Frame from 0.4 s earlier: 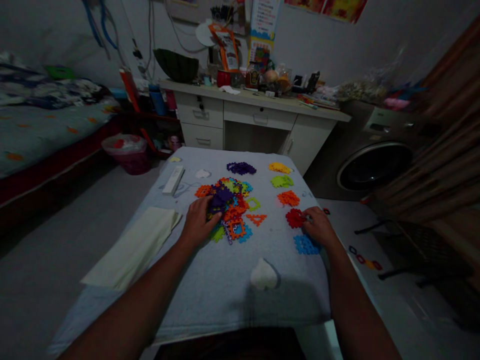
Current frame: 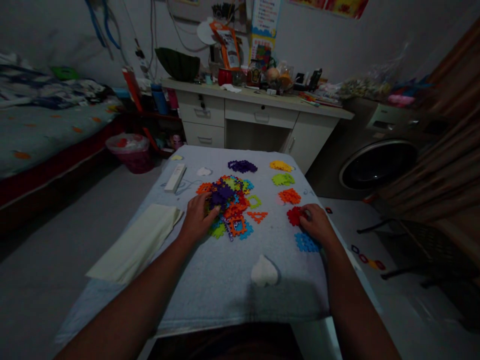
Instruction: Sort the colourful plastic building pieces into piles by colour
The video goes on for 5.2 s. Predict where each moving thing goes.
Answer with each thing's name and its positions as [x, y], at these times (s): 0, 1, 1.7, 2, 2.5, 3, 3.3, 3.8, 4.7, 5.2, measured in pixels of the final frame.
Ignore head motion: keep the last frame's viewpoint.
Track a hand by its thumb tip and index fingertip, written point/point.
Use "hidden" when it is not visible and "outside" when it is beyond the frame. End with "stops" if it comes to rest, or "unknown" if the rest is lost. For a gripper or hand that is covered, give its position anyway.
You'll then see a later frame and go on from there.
orange plastic building piece: [234, 211] [235, 206] [290, 195] [291, 196] [290, 195] [290, 195] stops
purple plastic building piece: hidden hidden hidden hidden hidden hidden hidden hidden [240, 183] [246, 166]
right hand: [302, 217]/[300, 213] [244, 209]/[239, 206] [300, 193]/[299, 193] [300, 196]/[298, 197] [294, 201]/[296, 196] [296, 199]/[295, 196] [299, 205]/[298, 208] [299, 208]/[298, 209] [243, 187]/[240, 186] [253, 169]/[254, 166]

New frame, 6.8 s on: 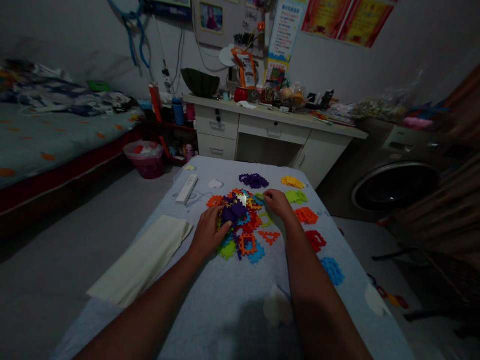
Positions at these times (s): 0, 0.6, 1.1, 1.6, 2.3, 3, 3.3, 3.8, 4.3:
lime green plastic building piece: [259, 199] [295, 195] [295, 195] stops
light blue plastic building piece: [259, 201] [259, 201] [259, 201] [259, 201] [272, 195] [341, 254] [343, 271] [345, 280] [345, 280]
right hand: [266, 198]/[262, 199] [302, 196]/[299, 192] [305, 199]/[302, 194] [267, 200]/[266, 198] [271, 203]/[271, 191] [338, 262]/[332, 244] [342, 275]/[338, 257] [298, 243]/[295, 229] [267, 227]/[267, 221]

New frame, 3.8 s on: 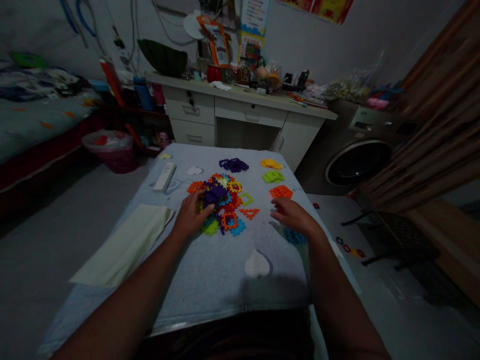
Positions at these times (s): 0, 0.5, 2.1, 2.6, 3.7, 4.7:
lime green square frame piece: [246, 199] [246, 199] [274, 174] stops
orange triangle frame piece: [250, 213] [250, 213] [250, 213] [248, 213] [286, 192] [286, 191]
right hand: [273, 214]/[271, 204] [247, 205]/[248, 201] [282, 173]/[280, 172] [253, 220]/[250, 212] [296, 191]/[292, 193] [240, 195]/[235, 186]

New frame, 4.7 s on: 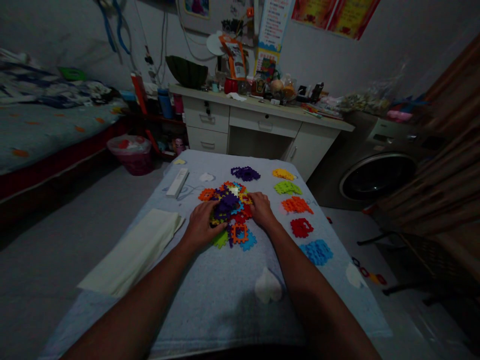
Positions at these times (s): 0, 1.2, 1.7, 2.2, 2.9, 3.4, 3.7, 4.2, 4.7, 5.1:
yellow plastic building piece: [247, 198] [277, 170] [276, 172] [280, 173] stops
purple solid square piece: [230, 202] [230, 202] [230, 202] [232, 200] [250, 183] [254, 174] stops
orange plastic building piece: hidden hidden hidden hidden [224, 185] [224, 185] [224, 185] [224, 185] [228, 191] [228, 195]
left hand: [224, 223]/[220, 204] [221, 221]/[221, 203] [223, 221]/[221, 203] [225, 221]/[221, 203] [223, 214]/[219, 202] [223, 215]/[219, 202] [223, 214]/[219, 202] stops
right hand: [251, 205]/[246, 195] [282, 171]/[278, 166] [281, 174]/[278, 168] [233, 204]/[231, 193] [253, 183]/[255, 180] [258, 172]/[263, 171] [259, 175]/[261, 171] [227, 182]/[226, 180] [233, 195]/[229, 195] [233, 199]/[231, 197]

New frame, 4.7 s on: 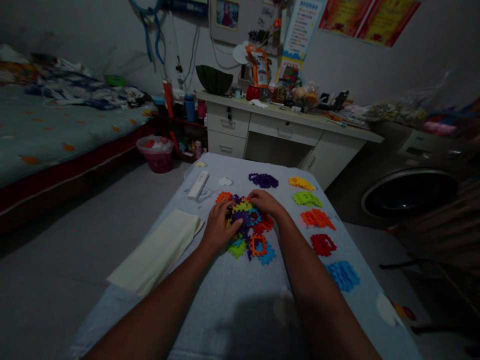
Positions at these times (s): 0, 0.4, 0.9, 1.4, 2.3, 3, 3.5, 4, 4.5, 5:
orange plastic building piece: [248, 198] [249, 202] [266, 202] [307, 215] stops
orange square building piece: [223, 198] [223, 198] [223, 198] [223, 198] [223, 198] [226, 199] [278, 200] [327, 218] [323, 218] [322, 219]
left hand: [240, 219]/[234, 204] [238, 220]/[235, 205] [239, 220]/[236, 207] [239, 219]/[236, 207] [231, 214]/[223, 199] [220, 217]/[210, 198] [224, 216]/[217, 198] [227, 216]/[218, 199] [226, 218]/[220, 199] [228, 219]/[223, 202]
right hand: [251, 202]/[247, 202] [252, 207]/[249, 204] [275, 201]/[271, 200] [314, 214]/[309, 214] [252, 197]/[247, 197] [234, 197]/[226, 195] [280, 198]/[278, 197] [333, 214]/[333, 215] [331, 218]/[328, 216] [281, 219]/[273, 213]

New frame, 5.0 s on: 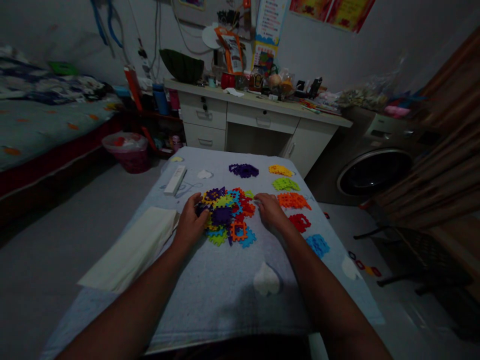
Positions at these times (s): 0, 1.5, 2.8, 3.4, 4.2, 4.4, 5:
small lime green building piece: [251, 195] hidden [291, 185] stops
light blue square frame piece: [235, 203] [235, 203] [235, 203] [237, 202] [313, 223] [321, 238] [322, 240]
left hand: [208, 210]/[202, 194] [209, 209]/[205, 195] [211, 210]/[211, 201] [219, 216]/[215, 203] [224, 221]/[219, 206] [226, 226]/[220, 206] [225, 226]/[220, 209]

